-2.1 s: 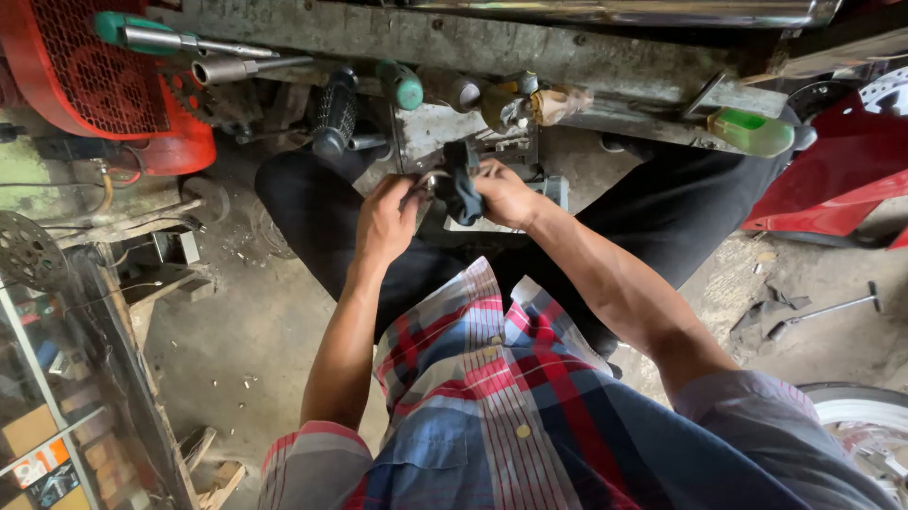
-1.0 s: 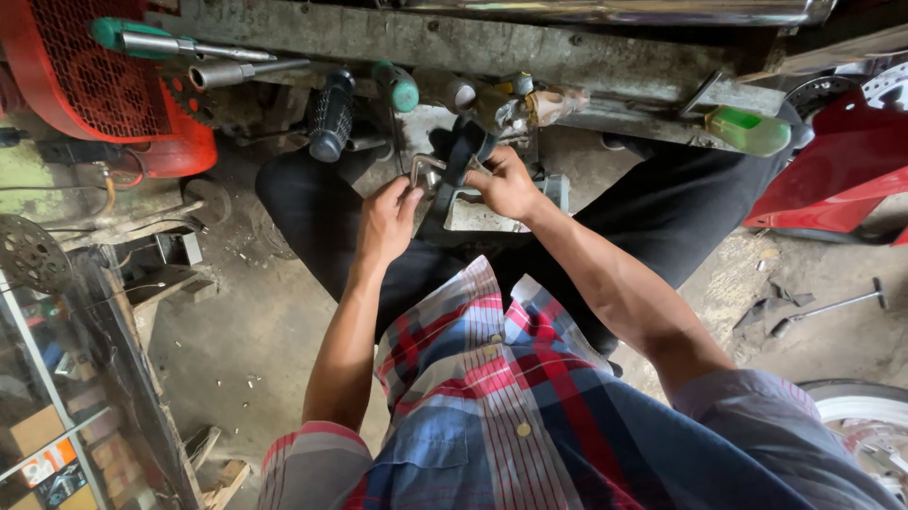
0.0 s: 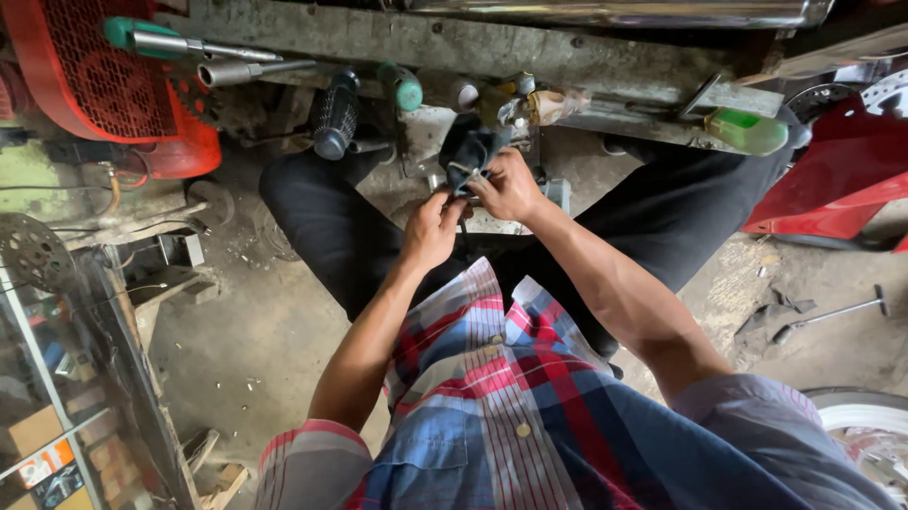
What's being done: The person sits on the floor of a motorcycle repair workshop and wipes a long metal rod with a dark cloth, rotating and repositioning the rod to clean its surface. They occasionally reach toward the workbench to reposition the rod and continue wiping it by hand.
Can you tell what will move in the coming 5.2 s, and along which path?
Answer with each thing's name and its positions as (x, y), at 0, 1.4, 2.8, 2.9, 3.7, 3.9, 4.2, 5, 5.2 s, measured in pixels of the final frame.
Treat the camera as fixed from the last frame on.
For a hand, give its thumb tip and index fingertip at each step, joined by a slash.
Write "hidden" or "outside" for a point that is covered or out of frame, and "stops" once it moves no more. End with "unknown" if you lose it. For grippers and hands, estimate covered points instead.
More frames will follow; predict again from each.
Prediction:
bent metal rod (L-shaped wrench): (471, 176) (457, 201) (470, 194) (462, 197) (453, 187) (450, 202) (453, 193) (411, 173) (413, 180)
dark cloth: (470, 152) (470, 204) (463, 168) (462, 167) (464, 186) (466, 185) (469, 195) stops
left hand: (462, 201)/(463, 199) (438, 198)/(446, 213) (442, 197)/(452, 224) (443, 198)/(451, 222) (410, 192)/(414, 221) (445, 203)/(443, 227) (442, 200)/(440, 223) (411, 182)/(415, 166) (421, 182)/(425, 173)
right hand: (467, 182)/(465, 178) (466, 186)/(457, 208) (463, 203)/(461, 191) (463, 203)/(463, 192) (468, 199)/(468, 196) (466, 202)/(457, 201) (467, 200)/(459, 206) (467, 191)/(478, 205) (468, 198)/(473, 211)

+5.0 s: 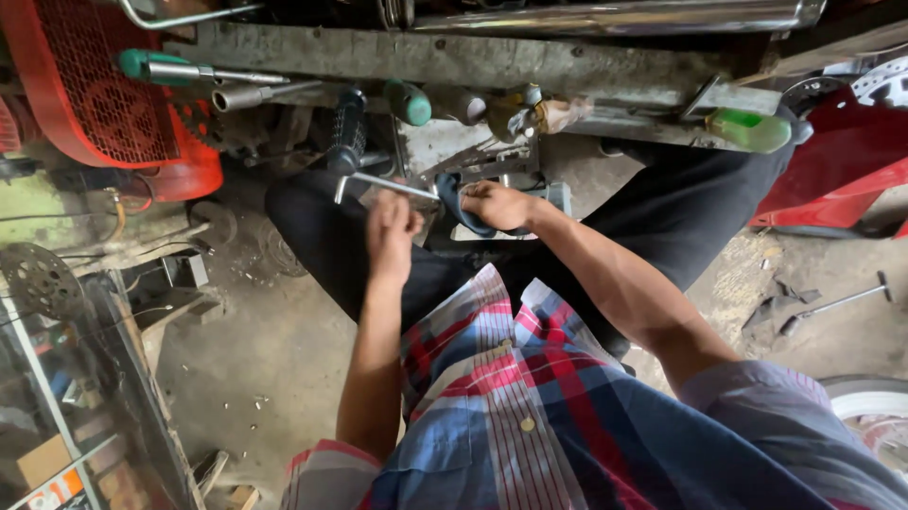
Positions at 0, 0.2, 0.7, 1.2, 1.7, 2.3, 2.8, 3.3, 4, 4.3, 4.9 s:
bent metal rod (L-shaped wrench): (402, 188) (403, 195) (387, 205) (398, 204) (384, 196) (376, 194) (383, 199) (372, 208) (396, 206) (410, 192) (419, 172)
dark cloth: (458, 204) (454, 207) (450, 210) (451, 212) (451, 192) (458, 195) (453, 195) (451, 214) (456, 218) (455, 224) (476, 207)
left hand: (401, 197)/(404, 181) (411, 197)/(415, 188) (370, 196)/(374, 193) (378, 194)/(383, 191) (363, 191)/(369, 187) (370, 193)/(374, 186) (378, 197)/(378, 190) (379, 206)/(383, 198) (379, 198)/(389, 199) (413, 199)/(416, 184) (427, 174)/(431, 170)
right hand: (457, 204)/(468, 217) (458, 211)/(464, 223) (457, 226)/(453, 227) (454, 228)/(444, 228) (455, 207)/(446, 201) (460, 197)/(462, 206) (459, 198)/(452, 198) (458, 224)/(460, 220) (466, 228)/(462, 231) (462, 225)/(460, 232) (490, 194)/(482, 205)

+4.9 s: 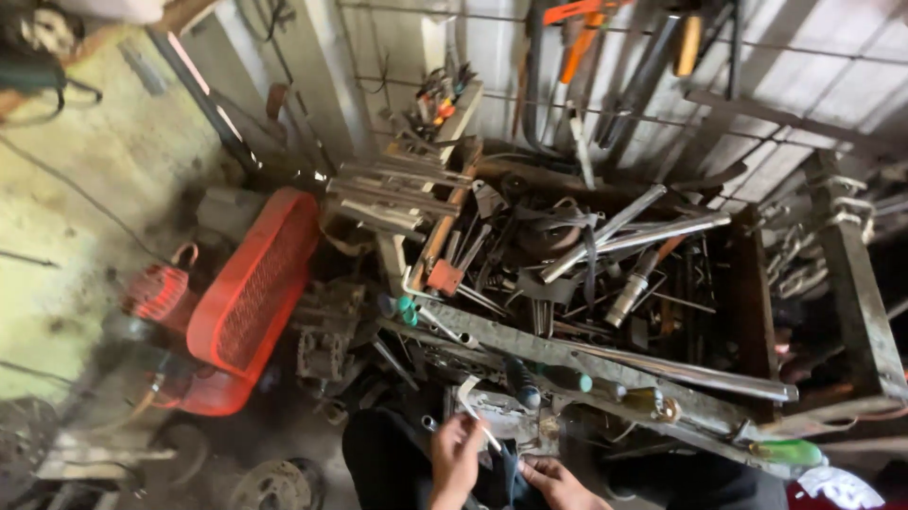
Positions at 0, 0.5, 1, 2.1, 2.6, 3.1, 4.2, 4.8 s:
bent metal rod (L-shaped wrench): (481, 422) (488, 441) (484, 485) (518, 476) (499, 460) (517, 460) (543, 468) (549, 460)
dark cloth: (504, 475) (527, 487) (527, 489) (539, 482) (548, 486) (543, 473) (539, 468) (573, 475)
left hand: (489, 426)/(490, 425) (486, 428)/(473, 402) (492, 437)/(491, 429) (522, 465)/(522, 475) (498, 438)/(498, 461) (519, 457)/(528, 463) (534, 460)/(534, 482) (532, 457)/(534, 484)
right hand: (521, 467)/(509, 476) (539, 475)/(530, 475) (526, 469)/(524, 465) (543, 448)/(539, 457) (560, 457)/(561, 474) (555, 450)/(547, 464) (547, 473)/(545, 468) (581, 464)/(577, 453)

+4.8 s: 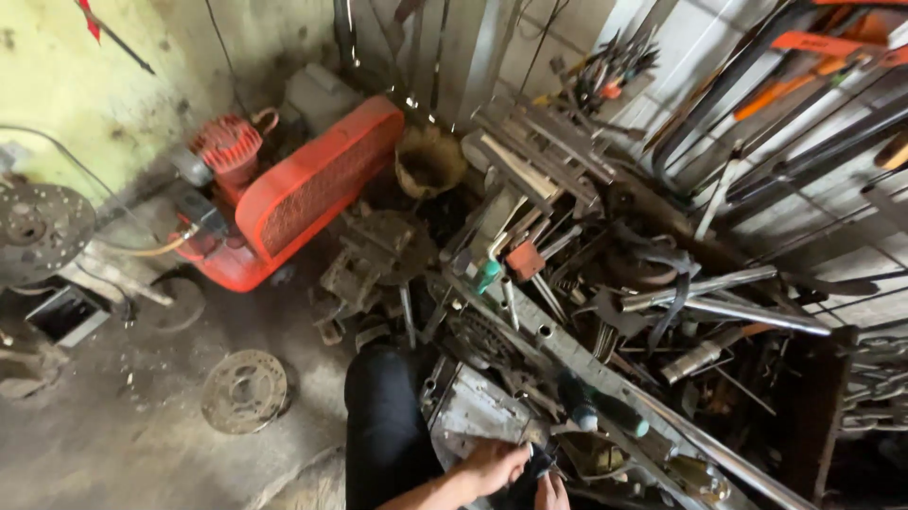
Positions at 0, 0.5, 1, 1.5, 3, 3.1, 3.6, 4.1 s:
bent metal rod (L-shaped wrench): (526, 452) (520, 443) (520, 431) (503, 453) (517, 437) (520, 436) (511, 433) (488, 430)
dark cloth: (533, 472) (524, 449) (521, 474) (523, 467) (522, 497) (522, 491) (507, 483) (499, 503)
left hand: (525, 446)/(517, 470) (522, 448)/(516, 466) (500, 410)/(500, 436) (521, 431)/(522, 450) (483, 384)/(470, 405) (495, 397)/(479, 417) (496, 402)/(483, 422) (462, 381)/(475, 399)
right hand: (546, 465)/(545, 454) (533, 456)/(533, 440) (537, 463)/(533, 456) (547, 446)/(529, 448) (543, 481)/(528, 493) (544, 476)/(528, 482) (534, 470)/(521, 472) (515, 501)/(504, 502)

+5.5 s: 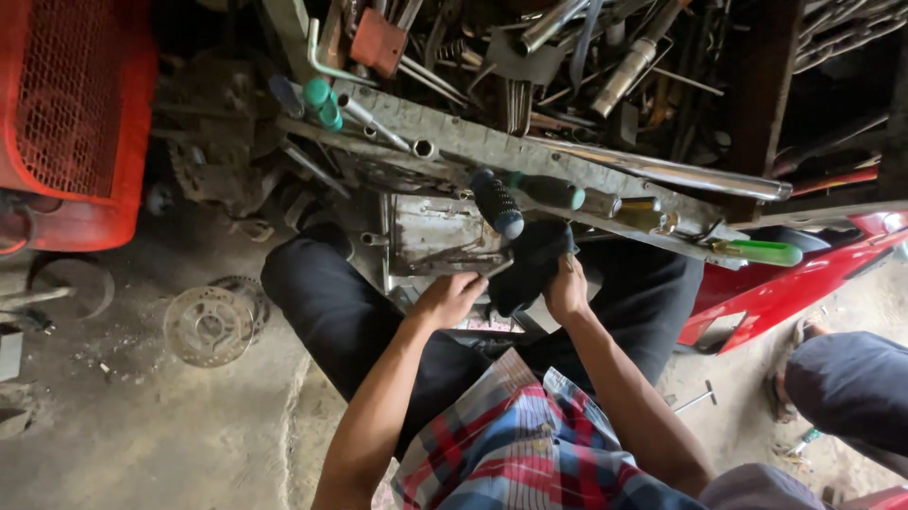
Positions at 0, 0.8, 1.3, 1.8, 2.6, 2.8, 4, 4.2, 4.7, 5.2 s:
bent metal rod (L-shaped wrench): (492, 272) (499, 275) (509, 263) (491, 259) (449, 292) (435, 290) (442, 230) (464, 242) (481, 256) (479, 248)
dark cloth: (531, 265) (513, 303) (516, 306) (537, 260) (490, 290) (487, 299) (515, 260) (490, 241) (504, 240) (511, 231)
left hand: (482, 281)/(476, 293) (492, 278)/(467, 264) (490, 265)/(464, 269) (479, 272)/(461, 264) (436, 239)/(427, 238) (422, 232)/(407, 236) (432, 230)/(442, 266) (452, 236)/(457, 279) (463, 253)/(460, 294) (454, 247)/(450, 280)
right hand: (562, 248)/(545, 248) (529, 275)/(520, 292) (547, 265)/(550, 291) (540, 263)/(543, 256) (493, 313)/(498, 307) (498, 319)/(494, 306) (544, 245)/(534, 244) (499, 251)/(490, 252) (507, 235)/(505, 225) (529, 223)/(521, 224)

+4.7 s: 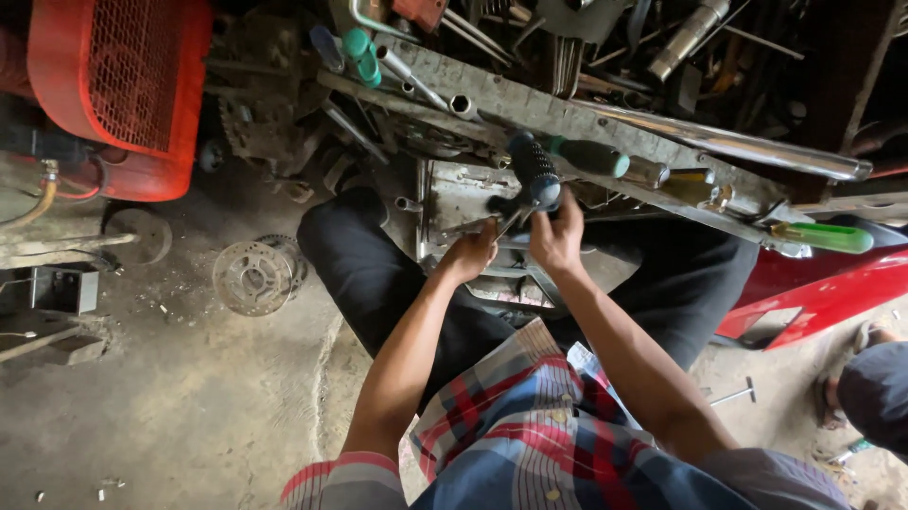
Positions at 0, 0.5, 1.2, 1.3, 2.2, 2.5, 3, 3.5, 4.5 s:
bent metal rod (L-shaped wrench): (509, 224) (508, 215) (505, 245) (503, 248) (508, 246) (498, 245) (487, 228) (505, 198) (471, 211)
dark cloth: (533, 207) (542, 198) (524, 220) (525, 220) (519, 251) (502, 252) (483, 242) (514, 219) (534, 239)
left hand: (491, 220)/(487, 262) (482, 213)/(478, 248) (488, 263)/(487, 266) (484, 258)/(484, 262) (495, 251)/(504, 251) (493, 248)/(505, 246) (494, 254)/(492, 267) (455, 212)/(455, 204) (412, 192)/(421, 203)
right hand: (537, 201)/(536, 191) (562, 189)/(554, 190) (546, 219)/(529, 223) (550, 226)/(532, 224) (531, 236)/(514, 249) (510, 246)/(496, 243) (496, 248)/(497, 251) (545, 237)/(538, 239) (537, 247)/(543, 242)

